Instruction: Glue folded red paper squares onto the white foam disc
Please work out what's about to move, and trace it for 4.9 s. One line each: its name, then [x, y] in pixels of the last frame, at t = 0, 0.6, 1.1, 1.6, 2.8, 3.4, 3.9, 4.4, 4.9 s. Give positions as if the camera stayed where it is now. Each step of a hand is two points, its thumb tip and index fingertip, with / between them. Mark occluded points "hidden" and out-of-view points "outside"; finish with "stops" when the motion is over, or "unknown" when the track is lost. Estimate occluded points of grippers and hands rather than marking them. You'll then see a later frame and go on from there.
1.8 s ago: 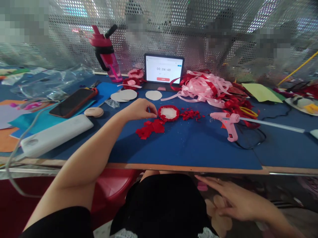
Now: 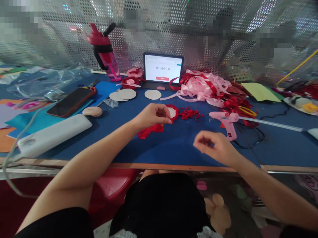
pink hot glue gun: [227, 120] [227, 120] [227, 120] [227, 120] [229, 118] [212, 131] [212, 131] [211, 131] [209, 128]
left hand: [173, 124]/[169, 118] [180, 133]/[178, 131] [187, 148]/[186, 139] stops
right hand: [195, 146]/[197, 148] [190, 127]/[191, 130] [191, 127]/[192, 128] [216, 142]/[222, 149] [223, 127]/[223, 133] [211, 139]/[217, 148] [211, 138]/[219, 146] [213, 139]/[213, 141] [211, 136]/[215, 142]

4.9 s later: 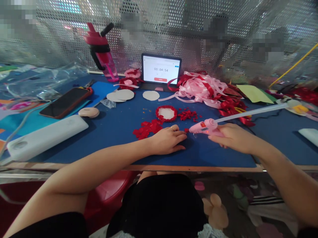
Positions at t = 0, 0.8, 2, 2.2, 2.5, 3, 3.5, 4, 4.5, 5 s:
pink hot glue gun: [207, 128] [211, 114] [228, 119] stops
left hand: [185, 148]/[186, 138] [185, 148]/[186, 139] [185, 148]/[186, 138] [185, 148]/[186, 138] [185, 148]/[186, 139] [181, 134]/[180, 132] [185, 137]/[185, 136] stops
right hand: [209, 137]/[213, 142] [216, 124]/[230, 133] [213, 137]/[215, 137] [193, 133]/[193, 132] [190, 131]/[191, 131] [193, 132]/[192, 131] [192, 138]/[190, 138] [190, 135]/[190, 132] [190, 135]/[188, 134] [190, 135]/[189, 134]

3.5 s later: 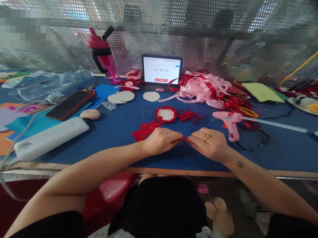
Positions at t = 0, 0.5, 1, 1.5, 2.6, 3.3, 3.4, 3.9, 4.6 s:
left hand: [183, 139]/[183, 138] [181, 138]/[182, 138] [182, 140]/[183, 140] [182, 139]/[183, 140] [182, 141]/[185, 140] [180, 139]/[185, 138] [179, 140]/[185, 138] [180, 139]/[183, 134] [182, 142]/[180, 146]

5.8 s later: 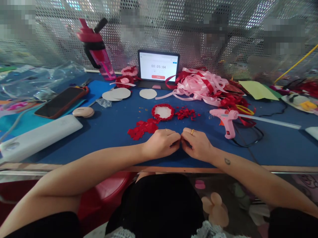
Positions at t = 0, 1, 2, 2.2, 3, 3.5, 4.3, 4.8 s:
small folded red paper square: [181, 137] [182, 137] [183, 138] [183, 137] hidden hidden [188, 131] [195, 116]
left hand: [178, 140]/[176, 144] [178, 140]/[178, 143] [179, 140]/[181, 139] [179, 140]/[181, 139] [180, 144]/[175, 148] [180, 143]/[175, 147] [177, 134]/[178, 134] [173, 130]/[173, 131]
right hand: [183, 140]/[184, 144] [185, 140]/[184, 143] [185, 140]/[185, 139] [186, 140]/[184, 140] [184, 142]/[184, 145] [184, 142]/[184, 144] [190, 132]/[189, 133] [198, 118]/[197, 116]

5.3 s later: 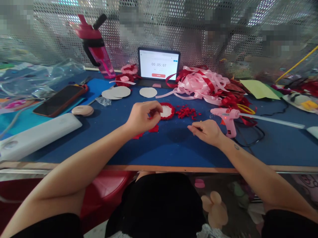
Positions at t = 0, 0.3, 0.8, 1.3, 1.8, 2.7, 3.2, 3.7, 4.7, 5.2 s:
pink hot glue gun: [228, 118] [228, 118] [228, 118] [228, 118] [228, 118] [228, 118] [228, 118] [228, 118] [228, 117] [224, 128]
small folded red paper square: [188, 127] [196, 116] [196, 121] [196, 123] [194, 125] [195, 130] [191, 131] stops
small red paper square: hidden hidden hidden [152, 120] [155, 107] [171, 126] stops
left hand: [156, 114]/[162, 114] [152, 112]/[152, 114] [152, 120]/[150, 121] [151, 119]/[150, 120] [157, 109]/[154, 109] [167, 126]/[170, 124] [191, 154]/[189, 139] [195, 155]/[190, 141] stops
right hand: [190, 126]/[198, 134] [199, 118]/[199, 119] [198, 121]/[197, 123] [198, 122]/[197, 124] [196, 124]/[195, 126] [198, 128]/[199, 130] [193, 128]/[195, 128] [192, 127]/[193, 127] [222, 129]/[226, 123] [222, 139]/[229, 146]

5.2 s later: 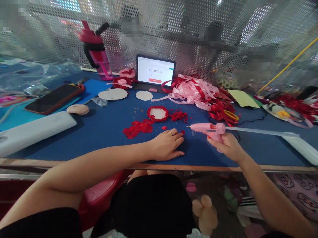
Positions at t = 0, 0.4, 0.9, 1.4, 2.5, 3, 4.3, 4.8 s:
pink hot glue gun: [210, 130] [205, 134] [204, 134] [202, 130] [219, 115] [212, 121] stops
small folded red paper square: [183, 132] [183, 132] [183, 132] [183, 132] [183, 132] [183, 132] [176, 127] [177, 129]
left hand: [184, 154]/[182, 142] [184, 154]/[182, 142] [184, 154]/[181, 142] [184, 154]/[182, 142] [184, 154]/[182, 142] [184, 154]/[182, 142] [174, 128]/[173, 127] [175, 130]/[176, 130]
right hand: [209, 140]/[215, 146] [204, 142]/[211, 147] [204, 142]/[206, 141] [203, 138]/[209, 142] [213, 122]/[218, 128] [214, 135]/[222, 137] [182, 129]/[179, 129] [182, 131]/[180, 130]

